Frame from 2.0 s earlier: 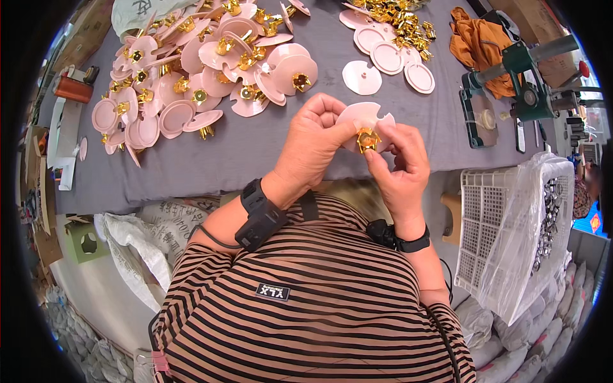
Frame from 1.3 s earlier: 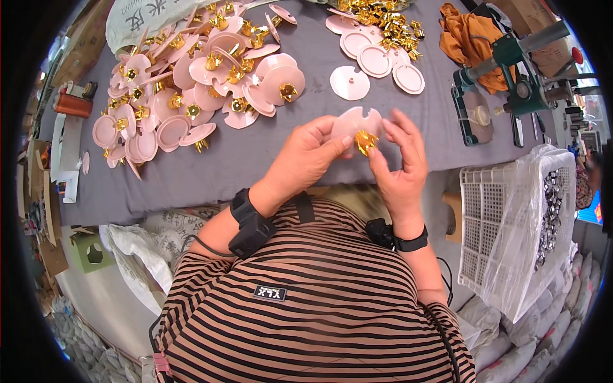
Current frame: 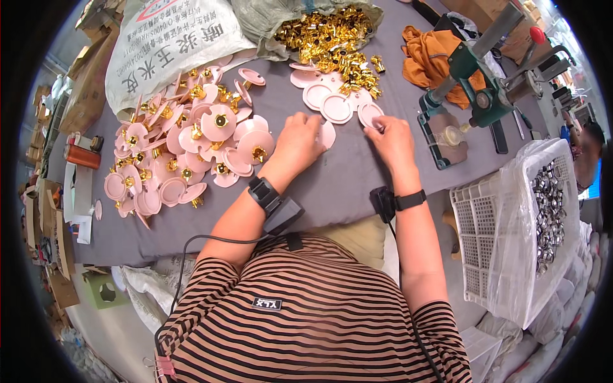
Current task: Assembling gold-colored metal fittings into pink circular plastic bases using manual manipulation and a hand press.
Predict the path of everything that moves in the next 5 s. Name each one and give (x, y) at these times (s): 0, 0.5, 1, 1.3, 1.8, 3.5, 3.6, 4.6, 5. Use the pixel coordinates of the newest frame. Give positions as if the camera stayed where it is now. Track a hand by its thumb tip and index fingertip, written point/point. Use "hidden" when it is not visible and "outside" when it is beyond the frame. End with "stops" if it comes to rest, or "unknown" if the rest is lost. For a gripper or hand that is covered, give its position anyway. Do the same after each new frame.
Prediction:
pink plastic disc: (324, 134) (311, 127) (322, 113) (324, 114) (313, 125) (273, 102) stops
pink plastic disc: (336, 108) (336, 108) (336, 108) (336, 108) (336, 108) (314, 106) (315, 105) (259, 83) (271, 115)
gold metal fitting: hidden (358, 85) (337, 122) (338, 124) (322, 133) hidden hidden hidden hidden
gold metal fitting: hidden hidden hidden hidden hidden (332, 111) (333, 112) (291, 116) (274, 119)
left hand: (323, 143)/(320, 118) (318, 129)/(313, 118) (326, 122)/(322, 112) (327, 128)/(325, 117) (312, 139)/(322, 120) (317, 110)/(322, 104) (318, 111)/(323, 105) (272, 90)/(271, 79) (318, 107)/(317, 104)
right hand: (372, 127)/(379, 116) (362, 89)/(363, 79) (342, 128)/(343, 110) (340, 129)/(342, 113) (331, 130)/(326, 128) (326, 114)/(331, 100) (327, 114)/(332, 99) (387, 109)/(390, 100) (377, 99)/(383, 91)

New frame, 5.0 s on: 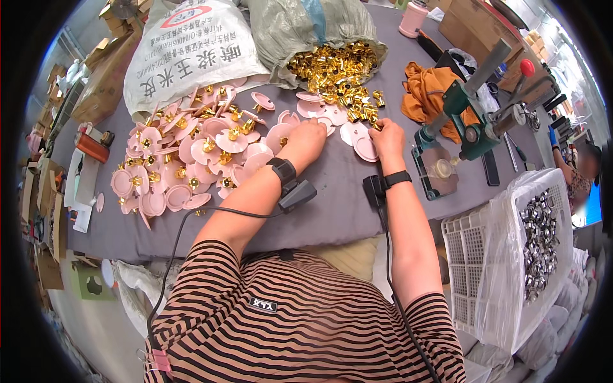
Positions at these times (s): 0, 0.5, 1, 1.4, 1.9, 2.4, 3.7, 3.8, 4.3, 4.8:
pink plastic disc: (324, 126) (335, 123) (333, 139) hidden hidden hidden hidden hidden hidden hidden
pink plastic disc: (353, 133) (353, 133) (353, 133) (353, 133) (358, 132) (356, 115) (253, 128) stops
pink plastic disc: (366, 147) (366, 147) (366, 147) (366, 147) (366, 147) (366, 147) (366, 147) (367, 155) (364, 142) (352, 147)
gold metal fitting: (377, 125) (345, 133) (339, 146) hidden hidden hidden hidden hidden hidden hidden
gold metal fitting: hidden hidden hidden (362, 114) (375, 120) (383, 136) (259, 131) stops
gold metal fitting: hidden hidden hidden hidden hidden hidden (378, 123) (391, 133) (372, 151) (364, 150)
left hand: (320, 135)/(320, 132) (331, 130)/(330, 134) (329, 147)/(334, 138) (270, 111)/(269, 96) (359, 138)/(347, 122) (357, 129)/(355, 128) (330, 157)/(339, 141) (363, 173)/(376, 160) (361, 149)/(363, 145) (350, 147)/(355, 143)
right hand: (375, 131)/(382, 124) (348, 137)/(353, 127) (337, 147)/(341, 143) (362, 119)/(364, 110) (371, 127)/(378, 128) (380, 141)/(386, 133) (379, 128)/(382, 120) (389, 135)/(394, 127) (373, 156)/(379, 147) (365, 157)/(371, 146)

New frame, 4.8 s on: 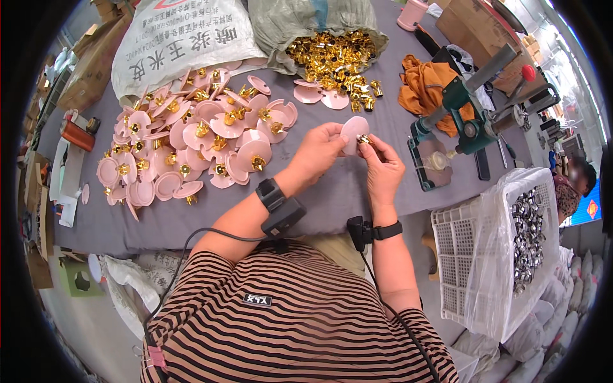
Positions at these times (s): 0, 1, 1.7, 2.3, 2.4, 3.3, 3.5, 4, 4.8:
pink plastic disc: (306, 83) (310, 84) (331, 125) (309, 133) (316, 133) (328, 142) (333, 142) hidden hidden
pink plastic disc: (307, 94) (313, 94) (349, 140) (349, 140) (349, 140) (349, 140) (349, 140) (349, 140) (347, 152)
gold metal fitting: hidden hidden hidden (360, 121) (345, 138) (336, 154) (336, 154) hidden hidden
left hand: (350, 135)/(354, 131) (308, 85)/(309, 76) (336, 134)/(330, 130) (309, 135)/(313, 128) (315, 137)/(321, 130) (324, 155)/(326, 145) (327, 157)/(332, 144) (219, 92)/(214, 81) (356, 154)/(350, 130)
right hand: (364, 146)/(370, 136) (376, 152)/(373, 150) (374, 145)/(373, 140) (365, 123)/(362, 115) (351, 138)/(350, 128) (344, 153)/(344, 145) (342, 153)/(342, 144) (358, 129)/(360, 120) (392, 143)/(392, 136)

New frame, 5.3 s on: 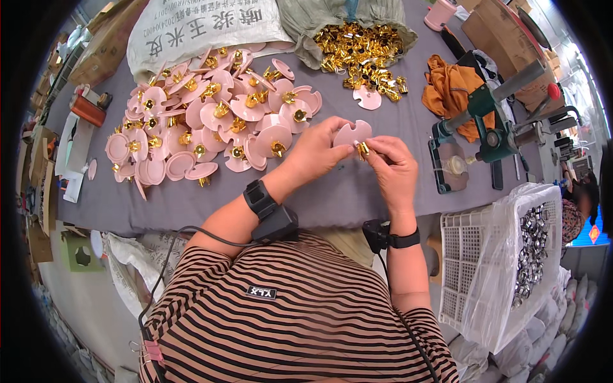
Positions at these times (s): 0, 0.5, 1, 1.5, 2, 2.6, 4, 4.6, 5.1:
pink plastic disc: (367, 98) (367, 98) (367, 98) (366, 99) (350, 117) (361, 119) (251, 73) hidden hidden
gold metal fitting: hidden hidden (394, 96) (399, 129) (390, 92) (373, 126) (249, 85) hidden hidden
left hand: (354, 149)/(353, 126) (351, 151)/(357, 133) (229, 70)/(223, 45) (370, 100)/(368, 87) (364, 116)/(352, 102) (365, 127)/(363, 111) (246, 75)/(251, 60) (331, 30)/(325, 22) (358, 39)/(346, 28)
right hand: (369, 150)/(370, 140) (361, 148)/(364, 141) (395, 100)/(398, 89) (401, 131)/(403, 126) (391, 92)/(403, 88) (375, 134)/(381, 119) (393, 145)/(396, 140) (395, 156)/(395, 153) (396, 155)/(398, 150)

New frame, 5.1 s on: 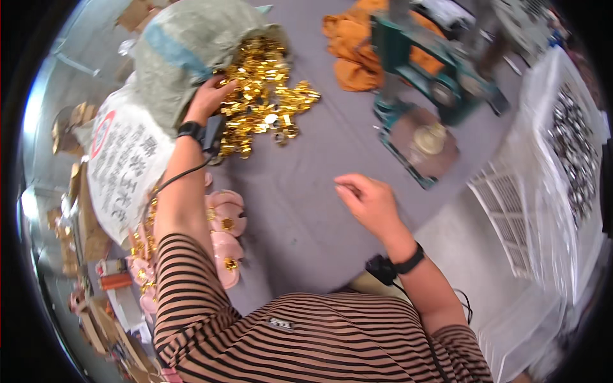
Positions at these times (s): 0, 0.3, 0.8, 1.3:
green hand press: (426, 81) (426, 81) (425, 82) (381, 133)
left hand: (238, 82)/(227, 77) (237, 90)/(228, 71) (421, 74)/(415, 66) (358, 107)/(357, 104)
right hand: (344, 189)/(343, 180) (402, 191)/(418, 170) (412, 169)/(451, 119) (388, 213)/(411, 167)

